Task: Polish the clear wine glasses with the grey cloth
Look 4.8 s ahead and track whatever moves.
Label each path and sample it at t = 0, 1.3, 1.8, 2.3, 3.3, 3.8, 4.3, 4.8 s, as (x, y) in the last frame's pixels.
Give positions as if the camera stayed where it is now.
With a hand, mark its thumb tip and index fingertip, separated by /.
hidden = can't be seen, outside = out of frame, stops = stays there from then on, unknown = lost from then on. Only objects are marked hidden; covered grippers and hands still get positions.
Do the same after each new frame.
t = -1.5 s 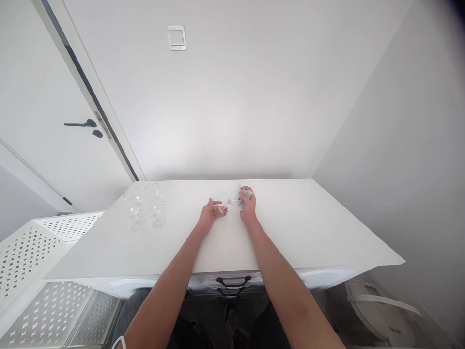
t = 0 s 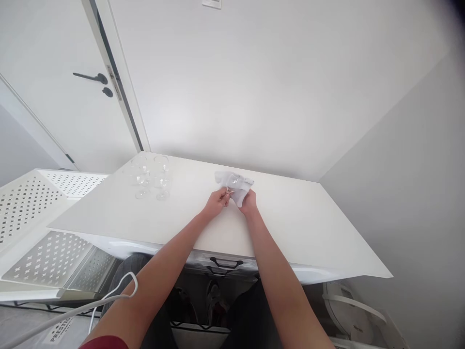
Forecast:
grey cloth: (236, 188) (240, 186) (239, 187) (236, 186) (230, 186) (225, 195) (231, 190) (237, 186)
clear wine glass: (232, 187) (235, 192) (234, 193) (234, 188) (228, 185) (222, 186) (217, 187) (214, 182)
left hand: (231, 195)/(232, 200) (234, 199)/(230, 205) (236, 201)/(232, 207) (234, 197)/(230, 204) (230, 193)/(228, 200) (217, 184)/(218, 181) (214, 180)/(221, 179) (215, 181)/(210, 176)

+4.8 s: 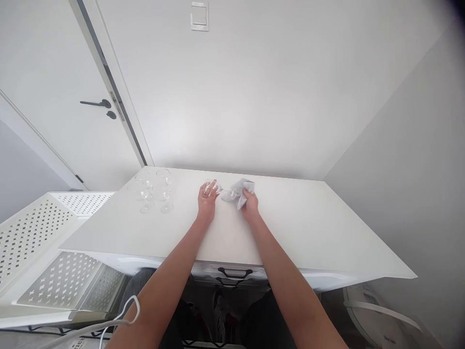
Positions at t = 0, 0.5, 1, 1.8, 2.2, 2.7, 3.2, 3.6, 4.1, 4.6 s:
grey cloth: (239, 192) (240, 193) (239, 195) (239, 196) (242, 194) (239, 203) (237, 202) (232, 194) (224, 195) (228, 199)
left hand: (216, 189)/(212, 184) (225, 195)/(214, 186) (227, 197)/(217, 186) (218, 190)/(218, 197) (221, 192)/(218, 196) (221, 192)/(217, 195) (220, 191)/(217, 193) (223, 190)/(220, 192) (216, 189)/(214, 192) (215, 188)/(205, 185)
right hand: (244, 187)/(243, 186) (247, 186)/(245, 186) (246, 184)/(242, 189) (236, 192)/(233, 192) (237, 192)/(235, 194) (237, 192)/(235, 196) (239, 187)/(236, 193) (245, 185)/(226, 184) (221, 195)/(215, 192) (228, 198)/(226, 197)

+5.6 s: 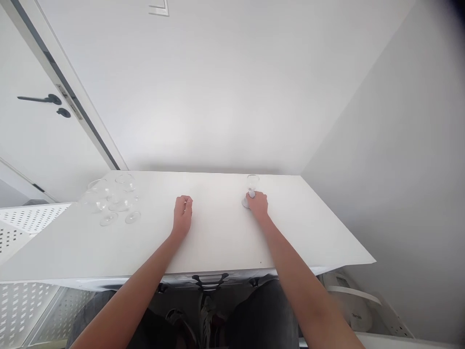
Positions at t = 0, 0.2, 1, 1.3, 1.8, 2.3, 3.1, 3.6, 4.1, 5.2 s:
grey cloth: (248, 199) (246, 197) (210, 194) (190, 195) (203, 194) (191, 197) (189, 200) stops
clear wine glass: (129, 206) (129, 206) (129, 206) (128, 202) (176, 194) (178, 197) (182, 198) stops
left hand: (190, 201)/(193, 206) (189, 200)/(191, 209) (106, 217)/(115, 215) (107, 207)/(127, 202) (182, 194)/(178, 187) (184, 196)/(184, 191) (191, 202)/(188, 194) (189, 200)/(187, 193) (186, 199)/(185, 192) (190, 203)/(188, 193)
right hand: (249, 195)/(249, 200) (247, 195)/(248, 199) (214, 190)/(214, 192) (196, 197)/(196, 191) (214, 186)/(214, 186) (190, 197)/(191, 193) (196, 201)/(190, 187) (194, 194)/(190, 191) stops

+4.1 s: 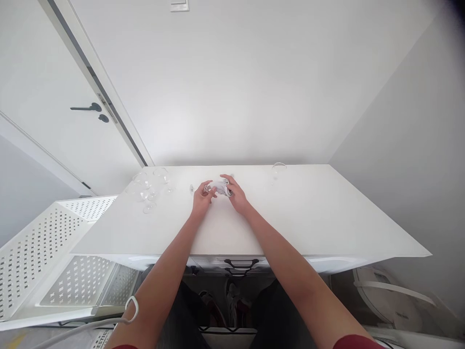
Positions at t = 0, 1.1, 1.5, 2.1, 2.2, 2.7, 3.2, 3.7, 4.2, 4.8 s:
grey cloth: (220, 188) (219, 188) (220, 190) (227, 183) (236, 180) (235, 178) (227, 183) (224, 183) (227, 188) (239, 186)
clear wine glass: (209, 189) (212, 190) (212, 191) (219, 186) (225, 181) (229, 185) (215, 181) (205, 180) (212, 183) (208, 181)
left hand: (217, 188)/(213, 182) (220, 191)/(216, 182) (220, 192)/(217, 183) (222, 192)/(221, 179) (223, 194)/(225, 187) (224, 196)/(227, 197) (214, 186)/(214, 195) (219, 191)/(210, 185) (225, 196)/(217, 190) (211, 186)/(214, 190)
right hand: (226, 184)/(220, 177) (225, 181)/(219, 179) (225, 182)/(220, 178) (226, 183)/(229, 177) (234, 177)/(238, 175) (242, 174)/(240, 171) (235, 185)/(233, 168) (228, 180)/(235, 189) (223, 188)/(228, 189) (249, 177)/(249, 179)

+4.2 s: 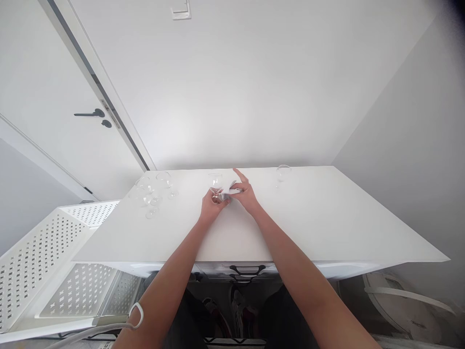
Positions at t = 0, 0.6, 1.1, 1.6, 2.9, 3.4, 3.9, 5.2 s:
grey cloth: (232, 192) (244, 189) (233, 193) (229, 193) (221, 200) (230, 207) (223, 210) (233, 186)
clear wine glass: (216, 187) (211, 185) (224, 190) (228, 196) (222, 191) (221, 194) (214, 194) (204, 188)
left hand: (229, 200)/(222, 194) (215, 190)/(218, 194) (226, 194)/(226, 201) (232, 203)/(230, 214) unknown
right hand: (227, 192)/(233, 193) (253, 180)/(254, 182) (232, 184)/(228, 189) (232, 190)/(230, 192) (217, 196)/(221, 183) (224, 192)/(224, 195) (216, 200)/(219, 202) (238, 178)/(230, 181)

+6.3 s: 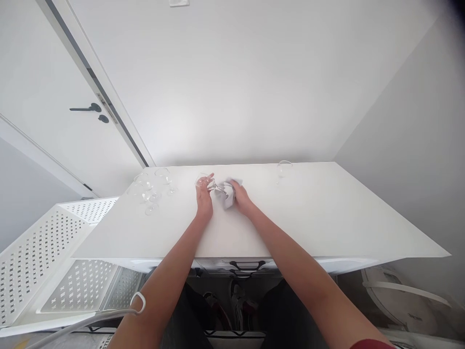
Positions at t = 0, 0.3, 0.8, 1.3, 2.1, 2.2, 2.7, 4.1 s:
grey cloth: (227, 192) (239, 183) (230, 187) (240, 184) (224, 201) (224, 203) (247, 193) (236, 195)
clear wine glass: (209, 185) (203, 183) (212, 182) (215, 186) (217, 186) (218, 187) (257, 177) (269, 174)
left hand: (200, 181)/(208, 179) (194, 182)/(200, 176) (209, 183)/(217, 179) (207, 182)/(215, 178) (221, 186)/(216, 178) (222, 186)/(216, 177) (219, 185)/(214, 179) (161, 186)/(167, 181)
right hand: (229, 180)/(225, 184) (235, 181)/(238, 180) (230, 180)/(227, 182) (235, 178)/(236, 183) (225, 205)/(218, 198) (225, 208)/(217, 201) (244, 196)/(249, 189) (238, 188)/(232, 189)

